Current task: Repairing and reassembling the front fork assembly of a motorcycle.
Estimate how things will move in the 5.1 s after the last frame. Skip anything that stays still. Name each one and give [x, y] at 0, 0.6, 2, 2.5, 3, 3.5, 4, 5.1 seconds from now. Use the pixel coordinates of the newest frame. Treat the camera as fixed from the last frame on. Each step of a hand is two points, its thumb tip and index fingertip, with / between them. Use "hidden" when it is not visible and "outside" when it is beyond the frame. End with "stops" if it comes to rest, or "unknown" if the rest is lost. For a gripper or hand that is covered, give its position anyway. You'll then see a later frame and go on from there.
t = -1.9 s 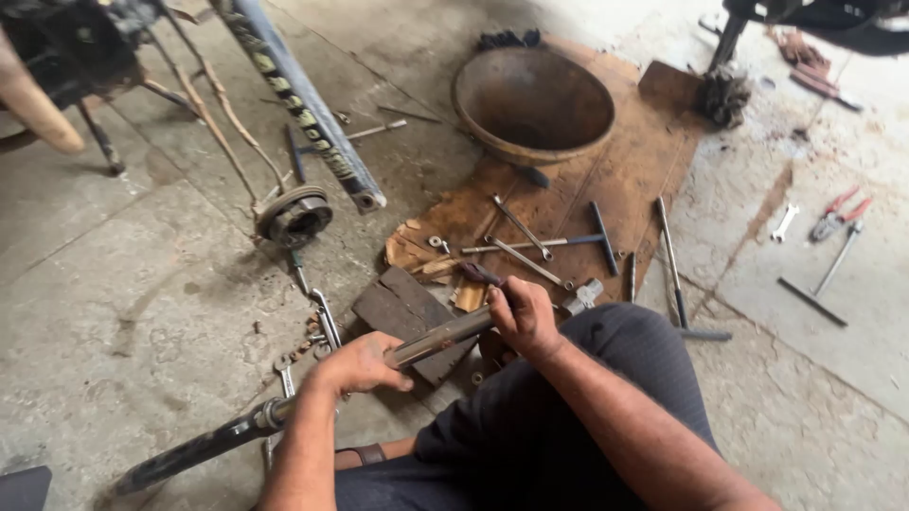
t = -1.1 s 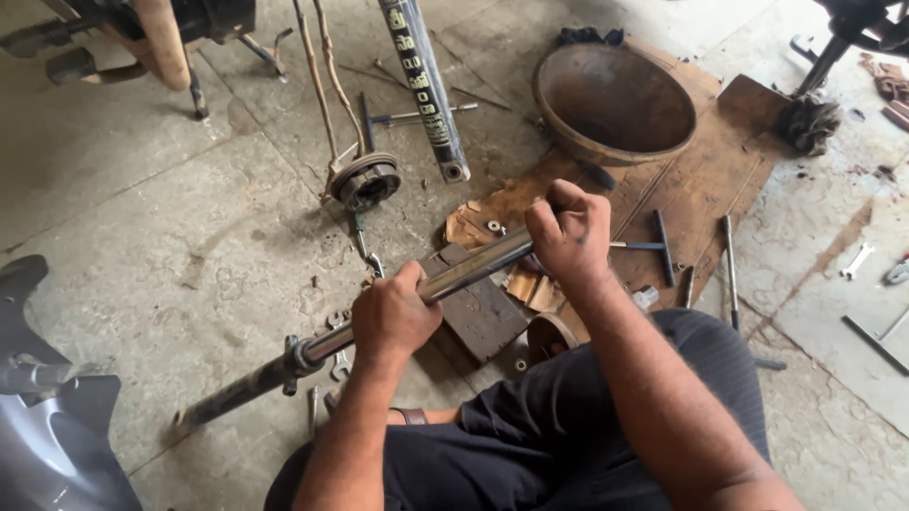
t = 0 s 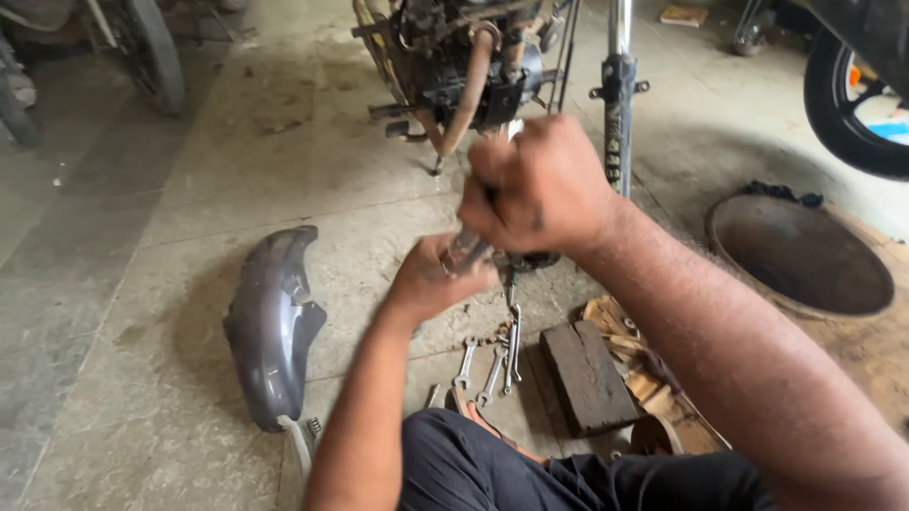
fork leg with chrome tube: [463, 255] [412, 203] [458, 262] [458, 246] [454, 125] [460, 266] [486, 272] [517, 116]
left hand: [491, 277]/[469, 272] [456, 182]/[415, 199] [488, 127]/[447, 112] [492, 145]/[470, 140] [465, 108]/[431, 101] [484, 166]/[473, 159] [524, 115]/[490, 114] [562, 113]/[530, 94]
right hand: [480, 164]/[509, 182] [369, 107]/[405, 99] [407, 66]/[426, 55] [402, 80]/[427, 71] unknown

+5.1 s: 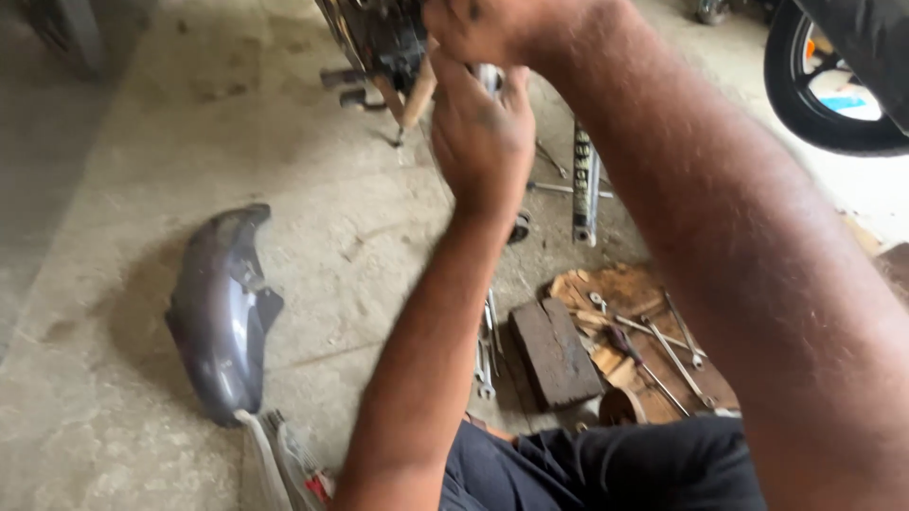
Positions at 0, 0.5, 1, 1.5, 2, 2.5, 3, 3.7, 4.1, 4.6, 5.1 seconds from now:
fork leg with chrome tube: [489, 80] [470, 258] [473, 277] [482, 260] [489, 315] [505, 232] [516, 236] [518, 289] [525, 248] [525, 274] [531, 267]
left hand: [538, 76]/[502, 54] [511, 94]/[483, 83] [523, 73]/[487, 48] [526, 86]/[497, 68] [543, 85]/[519, 92] [582, 76]/[549, 58] [595, 102]/[577, 88] [600, 91]/[556, 78] [605, 124]/[561, 138] [562, 205]/[542, 190] [588, 180]/[569, 169]
right hand: [445, 34]/[456, 17] [428, 67]/[445, 57] [468, 6]/[467, 9] [445, 40]/[473, 18] [476, 45]/[502, 34] [475, 32]/[508, 32] [498, 24]/[537, 26] [512, 25]/[549, 28] [520, 29]/[558, 38] [521, 81]/[558, 82] [533, 84]/[564, 72]

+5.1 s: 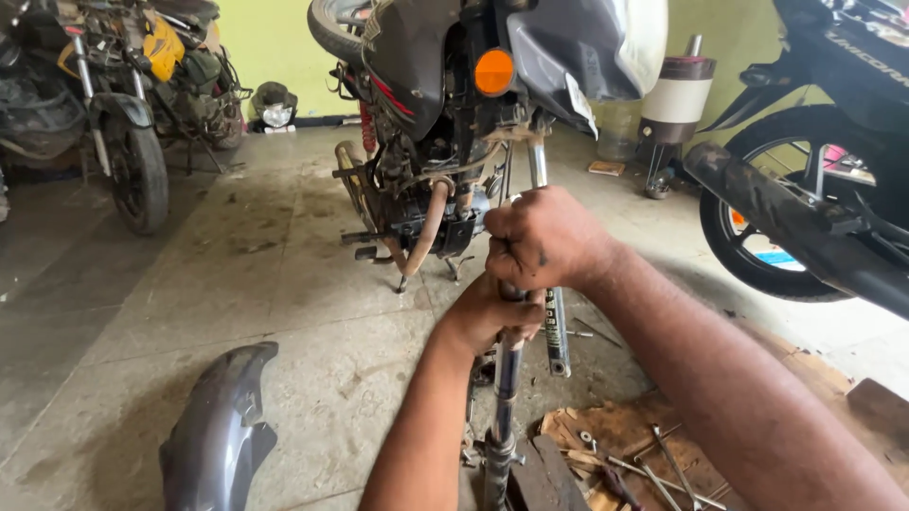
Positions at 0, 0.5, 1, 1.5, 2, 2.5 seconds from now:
fork leg with chrome tube: [506, 390] [511, 394] [517, 446] [518, 430] [520, 392] [515, 378]
left hand: [542, 319]/[529, 311] [561, 293]/[536, 281] [558, 261]/[526, 238] [562, 252]/[531, 239] [584, 266]/[565, 265] [564, 300]/[546, 290]
right hand: [497, 253]/[517, 246] [503, 248]/[523, 246] [513, 232]/[532, 228] [515, 231]/[533, 225] [524, 221]/[546, 220] [537, 223]/[547, 224]

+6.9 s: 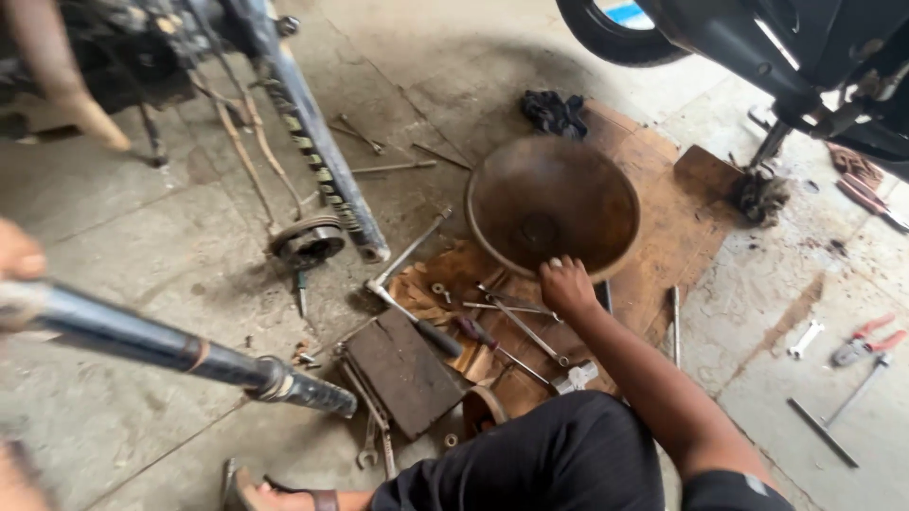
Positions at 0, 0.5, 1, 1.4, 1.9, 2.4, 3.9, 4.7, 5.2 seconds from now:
fork leg with chrome tube: hidden [151, 333] [188, 335] [198, 331] [208, 325] [227, 328] [207, 290] [265, 325] [255, 325]
round rusty metal basin: [552, 207] [527, 242] stops
short oily spacer tube: hidden hidden outside outside outside [652, 269] hidden hidden hidden
long coil spring: hidden hidden hidden hidden hidden hidden hidden [226, 204] [151, 178]
right hand: [548, 279]/[548, 275] [467, 278]/[456, 251] [54, 141]/outside [62, 101]/outside outside [678, 246]/[671, 235] [628, 301]/[642, 295] [305, 230]/[274, 181] [247, 188]/[239, 165]

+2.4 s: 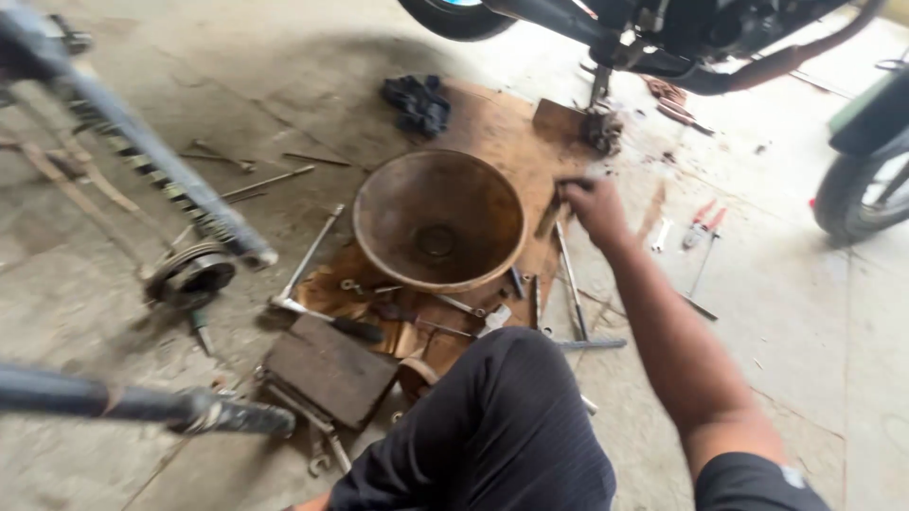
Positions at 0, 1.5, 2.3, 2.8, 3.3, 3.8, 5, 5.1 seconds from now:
fork leg with chrome tube: [121, 402] [79, 369] [168, 384] [156, 387] [263, 171] [258, 176] [234, 294] [231, 299]
short oily spacer tube: [550, 214] hidden hidden hidden hidden [531, 247] stops
long coil spring: hidden hidden [149, 239] [98, 221] hidden hidden [483, 209] [483, 207]
left hand: [73, 174]/[199, 193] [10, 237]/outside [199, 259]/[176, 274] [186, 229]/[172, 225] [307, 165]/[277, 170] [303, 172]/[277, 169] [255, 182]/[227, 195] [248, 184]/[219, 199]
right hand: [565, 189]/[558, 181] [539, 247]/[549, 239] [180, 271]/[123, 227] [91, 242]/[71, 218] unknown

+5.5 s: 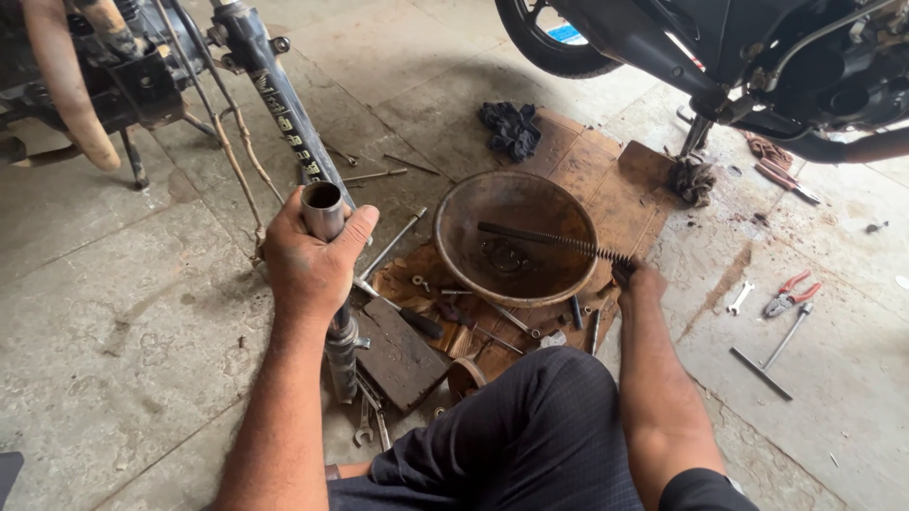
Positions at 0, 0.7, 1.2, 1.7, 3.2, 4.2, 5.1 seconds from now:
fork leg with chrome tube: [339, 309] [350, 304] [433, 277] [375, 314] [425, 284] [411, 305] [431, 281]
long coil spring: [558, 243] [570, 260] stops
left hand: [371, 208]/[345, 216] [378, 237]/[371, 212] [341, 359]/[376, 374] [228, 359]/[255, 349] [457, 284]/[450, 264] [437, 310]/[421, 314] [468, 270]/[459, 251]
right hand: [636, 255]/[632, 255] [480, 259]/[481, 212] [446, 236]/[452, 247] [487, 230]/[481, 244] [485, 259]/[485, 269] [479, 259]/[479, 270] [491, 258]/[490, 266]

